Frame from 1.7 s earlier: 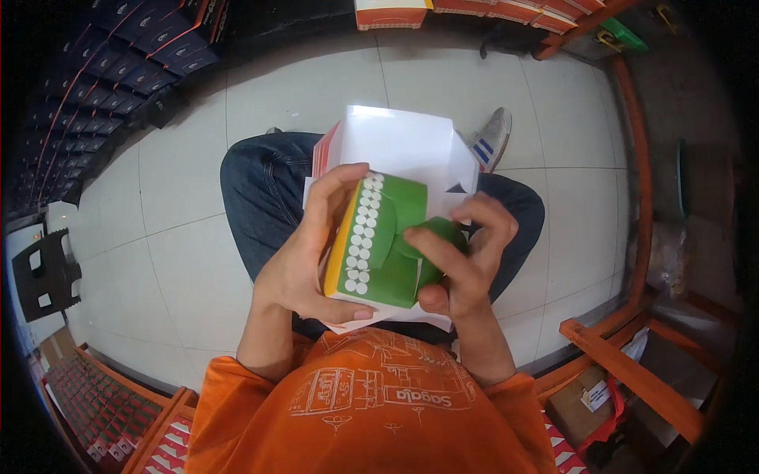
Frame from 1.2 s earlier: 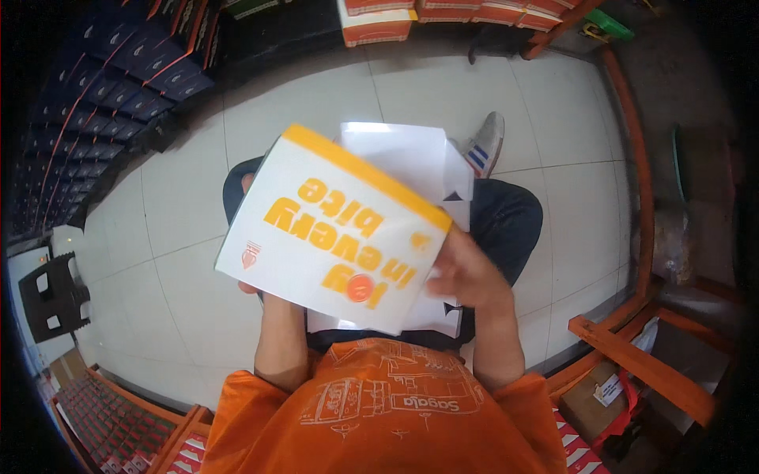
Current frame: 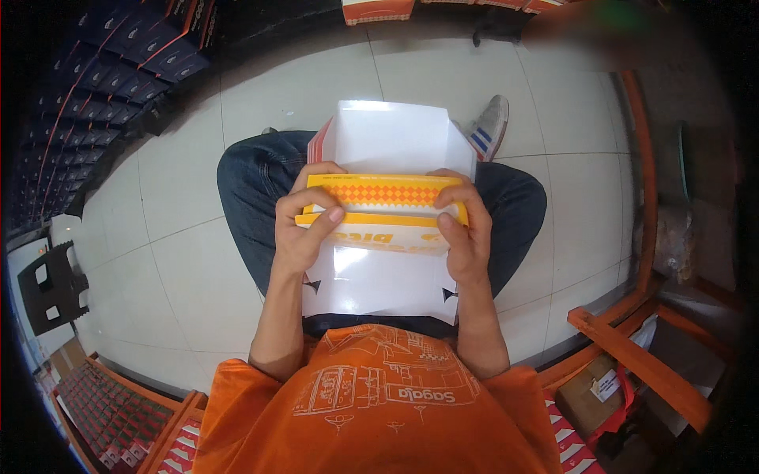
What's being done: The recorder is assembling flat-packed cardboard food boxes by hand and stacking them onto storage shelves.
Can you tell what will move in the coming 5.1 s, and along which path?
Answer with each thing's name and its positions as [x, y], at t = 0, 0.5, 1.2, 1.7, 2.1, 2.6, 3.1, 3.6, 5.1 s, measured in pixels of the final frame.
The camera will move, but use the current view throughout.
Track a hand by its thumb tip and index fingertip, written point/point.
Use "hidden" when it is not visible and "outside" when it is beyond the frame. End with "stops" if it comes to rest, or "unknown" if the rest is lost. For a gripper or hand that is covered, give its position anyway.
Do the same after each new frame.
white, yellow, orange and green food box: [382, 211] [380, 216] [372, 218] [375, 215] [380, 215] [385, 212] [389, 212] [393, 245] [398, 222]
left hand: [346, 213]/[341, 214] [355, 213]/[343, 216] [359, 247]/[360, 216] [361, 240]/[354, 220] [376, 252]/[385, 223] [375, 228]/[378, 211] [373, 226]/[374, 208] [407, 274]/[399, 261] [398, 242]/[404, 227]
right hand: [439, 216]/[439, 205] [431, 219]/[432, 212] [380, 228]/[386, 216] [402, 246]/[408, 220] [412, 232]/[420, 228] [411, 244]/[410, 218] [413, 239]/[421, 218] [430, 275]/[437, 274] [422, 246]/[429, 224]

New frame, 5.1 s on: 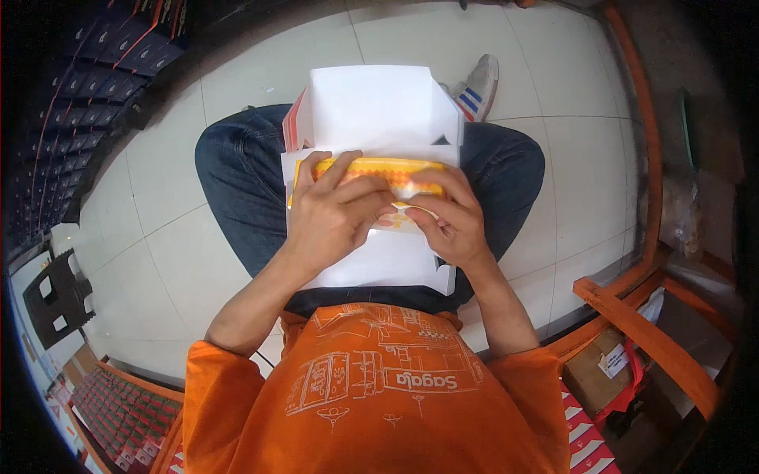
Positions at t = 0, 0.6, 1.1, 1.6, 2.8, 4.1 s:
white, yellow, orange and green food box: [379, 190] [345, 182] [337, 201] [310, 189] [277, 223] [248, 139]
left hand: [381, 211]/[386, 194] [294, 168]/[297, 154] [283, 171]/[291, 167] [228, 178]/[266, 144] [206, 234]/[218, 185] [183, 139]/[253, 101]
right hand: [409, 214]/[413, 189] [395, 193]/[410, 124] [374, 211]/[390, 138] [312, 239]/[372, 106] [327, 271]/[317, 208] [229, 221]/[215, 72]

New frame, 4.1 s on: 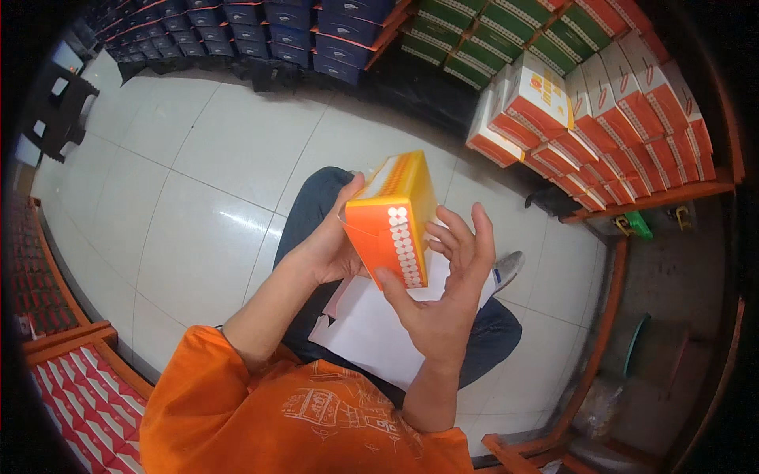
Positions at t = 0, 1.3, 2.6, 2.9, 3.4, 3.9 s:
white, yellow, orange and green food box: [391, 219] [558, 81] [550, 74] stops
stack of flat white box blanks: [379, 320] [379, 320] [466, 331] [465, 326] [472, 328] [472, 328]
left hand: [353, 173]/[402, 192] [560, 66]/[537, 64] [430, 332]/[438, 319] [421, 317]/[421, 309] [453, 310]/[458, 283] [449, 311]/[460, 285]
right hand: [378, 275]/[473, 207] [476, 352]/[482, 348] [468, 392]/[474, 381] [475, 408]/[463, 389] [520, 382]/[501, 365] [511, 368]/[494, 357]

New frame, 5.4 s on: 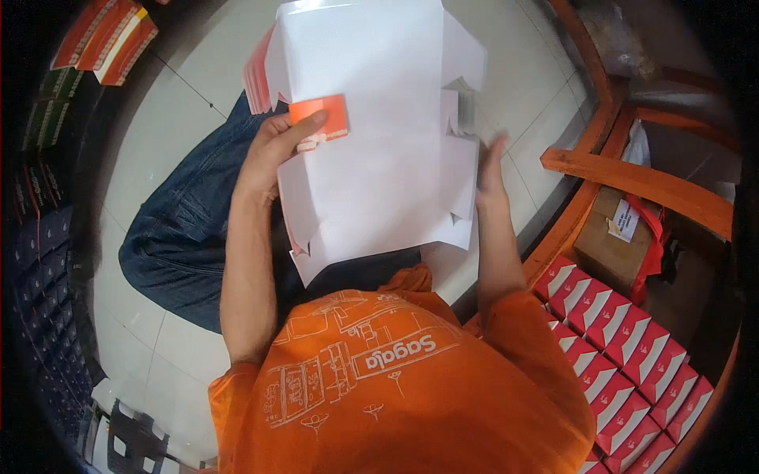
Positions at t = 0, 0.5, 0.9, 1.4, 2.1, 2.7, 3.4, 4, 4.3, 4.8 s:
stack of flat white box blanks: [374, 136] [370, 140] [368, 125] [368, 124] [295, 153] [283, 187] [356, 208] [366, 212] [370, 212] [362, 209]
left hand: [321, 111]/[327, 121] [278, 148]/[304, 150] [358, 245]/[326, 225] [280, 259]/[301, 218] [228, 161]/[227, 143] [194, 198]/[200, 158] [288, 125]/[307, 127] [381, 69]/[346, 92] [371, 73]/[341, 98] [375, 68]/[354, 78]
right hand: [493, 135]/[447, 136] [392, 226]/[416, 222] [391, 245]/[413, 219] [418, 226]/[432, 211] [359, 173]/[385, 127] [242, 50]/[273, 44] [378, 115]/[393, 106] [389, 107]/[387, 94] [369, 70]/[390, 83] [381, 63]/[402, 86]

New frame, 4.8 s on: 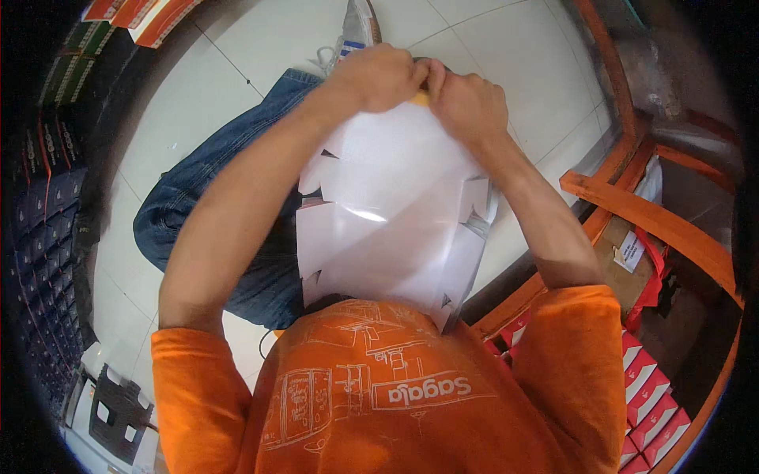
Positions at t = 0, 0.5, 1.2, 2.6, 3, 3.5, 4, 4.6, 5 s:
stack of flat white box blanks: [394, 207] [394, 205] [399, 202] [320, 178] [314, 177] [242, 209] stops
white, yellow, orange and green food box: hidden hidden hidden hidden [314, 183] [261, 173] [269, 145] [264, 238] [258, 268]
left hand: [426, 74]/[401, 79] [414, 70]/[397, 71] [415, 58]/[388, 74] [300, 126]/[257, 93] [364, 219]/[364, 194] [289, 227]/[274, 172] [331, 210]/[288, 139] [241, 271]/[247, 290] [253, 287]/[250, 297]
right hand: [432, 70]/[446, 94] [429, 62]/[439, 83] [420, 62]/[433, 82] [426, 93]/[428, 86] [399, 181]/[412, 152] [360, 298]/[372, 254] [389, 244]/[380, 229] [298, 182]/[305, 170] [296, 280]/[282, 221]

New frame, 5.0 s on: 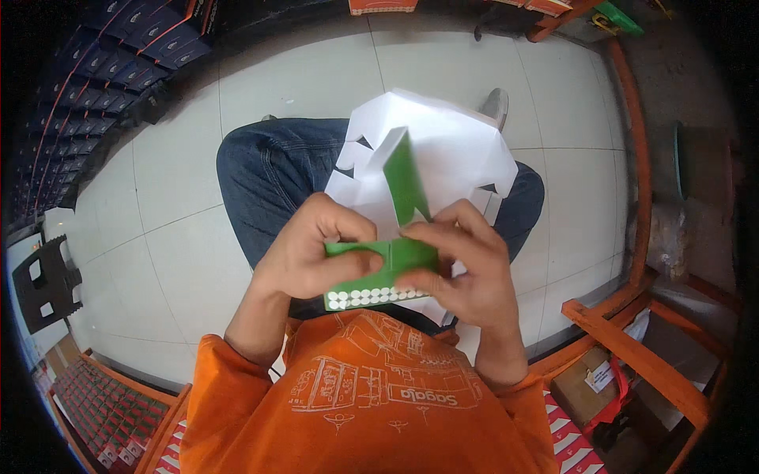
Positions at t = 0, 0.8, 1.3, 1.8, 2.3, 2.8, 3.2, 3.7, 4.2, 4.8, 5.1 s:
white, yellow, orange and green food box: [385, 243] [409, 235] [413, 222] [388, 233] [418, 210] [363, 236] [405, 247] [402, 226] [395, 271] [408, 200] [386, 213]
left hand: [376, 255]/[360, 263] [405, 265]/[404, 265] [409, 237]/[421, 224] [398, 205]/[404, 189] [431, 215]/[422, 174] [320, 238]/[361, 159] [393, 318]/[403, 165] [394, 294]/[370, 149] [393, 262]/[429, 191] [342, 217]/[337, 141] [372, 198]/[348, 149]
right hand: [407, 271]/[429, 220] [449, 281]/[456, 267] [426, 261]/[445, 219] [426, 260]/[424, 232] [443, 262]/[453, 198] [463, 237]/[456, 205] [427, 331]/[425, 233] [437, 324]/[434, 228] [467, 272]/[448, 221] [461, 195]/[451, 186] [399, 238]/[431, 171]

